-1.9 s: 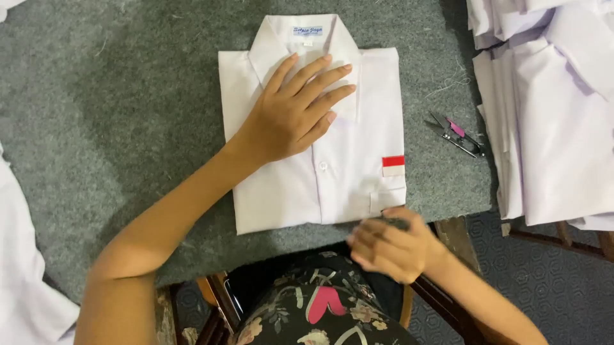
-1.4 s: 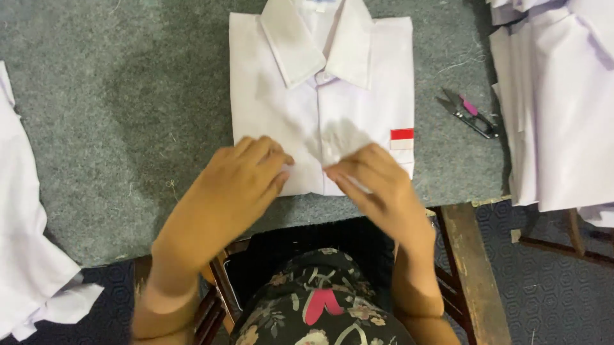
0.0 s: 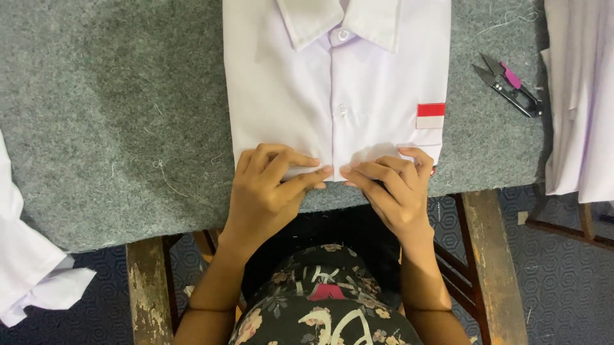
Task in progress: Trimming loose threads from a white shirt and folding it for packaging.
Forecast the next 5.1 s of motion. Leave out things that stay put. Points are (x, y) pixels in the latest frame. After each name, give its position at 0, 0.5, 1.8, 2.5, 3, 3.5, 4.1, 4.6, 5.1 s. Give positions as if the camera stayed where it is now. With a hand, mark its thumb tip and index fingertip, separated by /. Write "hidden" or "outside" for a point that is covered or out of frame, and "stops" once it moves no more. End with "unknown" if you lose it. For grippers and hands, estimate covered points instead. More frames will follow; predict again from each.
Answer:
black and pink thread snips: (510, 86) (510, 86) (498, 97) (375, 184) (372, 180) stops
left hand: (320, 171)/(326, 173) (339, 167)/(332, 164) (338, 162)/(341, 146) (338, 153)/(336, 145) (336, 149)/(337, 147) stops
right hand: (352, 177)/(350, 172) (345, 160)/(346, 158) (496, 103)/(511, 79) (372, 201)/(386, 173) (365, 187)/(377, 168) (363, 182)/(372, 166) stops

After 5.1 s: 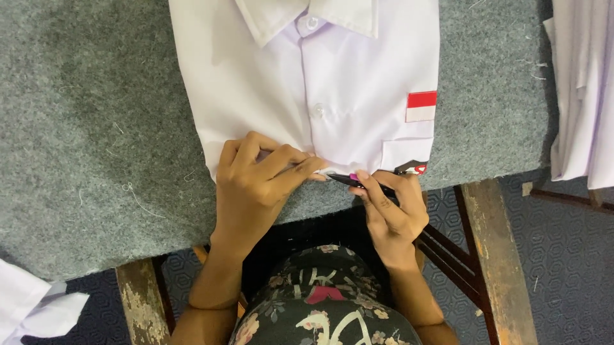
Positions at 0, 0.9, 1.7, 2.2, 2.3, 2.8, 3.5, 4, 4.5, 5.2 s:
black and pink thread snips: (361, 184) (363, 177) (372, 193) (366, 197) (367, 200) (360, 198) (361, 196) (360, 194) (359, 198) (359, 185)
left hand: (322, 157)/(324, 158) (332, 173)/(321, 166) (313, 179)/(319, 179) (328, 179)/(324, 178) (327, 177)/(320, 179) (329, 173)/(307, 186) (329, 172)/(309, 185) (326, 173)/(309, 183) (327, 173)/(310, 183) (323, 174)/(325, 168)
right hand: (358, 182)/(362, 172) (348, 185)/(356, 148) (363, 200)/(376, 185) (356, 202)/(368, 191) (356, 205)/(367, 195) (351, 200)/(362, 194) (356, 196)/(362, 196) (355, 194)/(363, 192) (354, 196)/(358, 196) (354, 187)/(360, 184)

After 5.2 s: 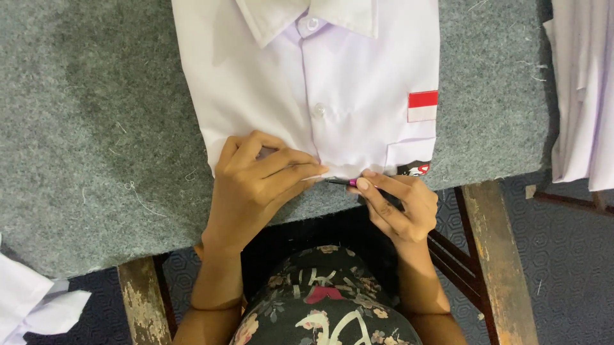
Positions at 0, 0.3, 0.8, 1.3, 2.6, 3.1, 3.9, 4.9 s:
folded white shirt with flag patch: (310, 77) (310, 77) (311, 77) (309, 77) (310, 67) stops
black and pink thread snips: (359, 184) (358, 182) (358, 180) (366, 186) (455, 112) (450, 108) stops
left hand: (322, 172)/(324, 166) (322, 169)/(318, 163) (321, 167)/(320, 162) (319, 168)/(319, 160) (403, 96)/(398, 89) (408, 85)/(395, 88) (398, 67)/(388, 90) (395, 69)/(387, 87)
right hand: (354, 186)/(360, 183) (355, 183)/(361, 182) (355, 180)/(359, 179) (358, 188)/(368, 184) (438, 124)/(457, 99) (435, 122)/(448, 98) (439, 116)/(443, 98) (437, 113)/(437, 101)

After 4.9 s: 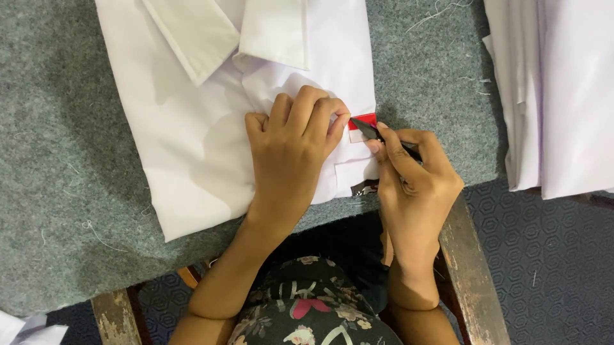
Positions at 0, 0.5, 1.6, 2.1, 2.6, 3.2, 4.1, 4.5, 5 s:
black and pink thread snips: (380, 137) (419, 128) (437, 109) stops
left hand: (335, 96)/(327, 115) (338, 113)/(336, 109) (312, 124)/(326, 131) (309, 128)/(323, 135) (307, 133)/(324, 139) (311, 135)/(325, 139) (331, 140)/(336, 143) (248, 193)/(257, 185) (151, 207)/(132, 184)
right hand: (379, 137)/(378, 126) (413, 135)/(427, 115) (425, 154)/(363, 118) (440, 177)/(412, 92) (420, 138)/(386, 98) (384, 145)/(403, 129) (439, 136)/(460, 123) (400, 190)/(393, 183) (402, 191)/(400, 187)

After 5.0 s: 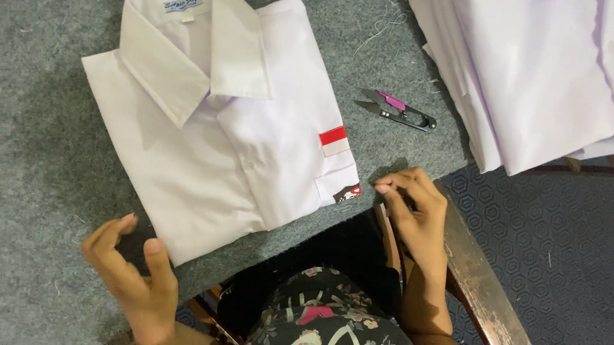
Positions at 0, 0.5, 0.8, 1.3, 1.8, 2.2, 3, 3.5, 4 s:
folded white shirt with flag patch: (223, 129) (228, 129) (228, 129) (228, 127) (229, 128) (231, 128) (226, 125) (217, 125) (227, 146)
left hand: (149, 239)/(129, 221) (165, 240)/(128, 213) (174, 231)/(134, 214) (183, 234)/(137, 215) (188, 235)/(148, 211) (190, 234)/(151, 209) (171, 222)/(133, 204) (160, 214)/(146, 254) (190, 249)/(152, 231)
right hand: (380, 186)/(378, 183) (369, 190)/(372, 187) (386, 181)/(388, 176) (342, 193)/(366, 176) (316, 197)/(311, 182) (334, 181)/(335, 177) (347, 190)/(360, 182) (338, 200)/(349, 191) (350, 199)/(361, 201)

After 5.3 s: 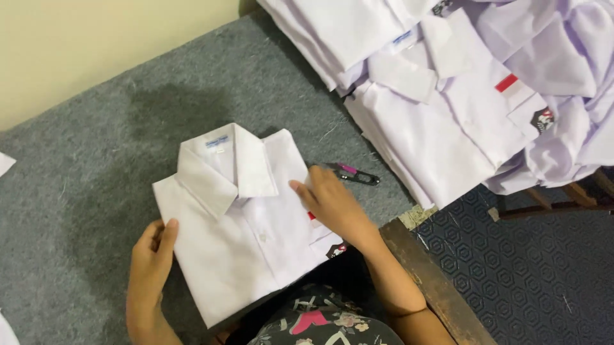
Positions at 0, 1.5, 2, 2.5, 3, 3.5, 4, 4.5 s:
folded white shirt with flag patch: (251, 220) (439, 104) (430, 95) (438, 110) (428, 116) (406, 106) (406, 106) hidden
left hand: (174, 219)/(182, 226) (388, 113)/(374, 80) (357, 96)/(358, 108) (456, 59)/(450, 18) (447, 83)/(444, 36) (399, 97)/(407, 54) (5, 322)/outside outside
right hand: (293, 187)/(314, 194) (511, 38)/(514, 47) (507, 34)/(522, 22) (468, 34)/outside (456, 54)/(439, 30) (433, 45)/(428, 22) (132, 220)/(131, 216) outside

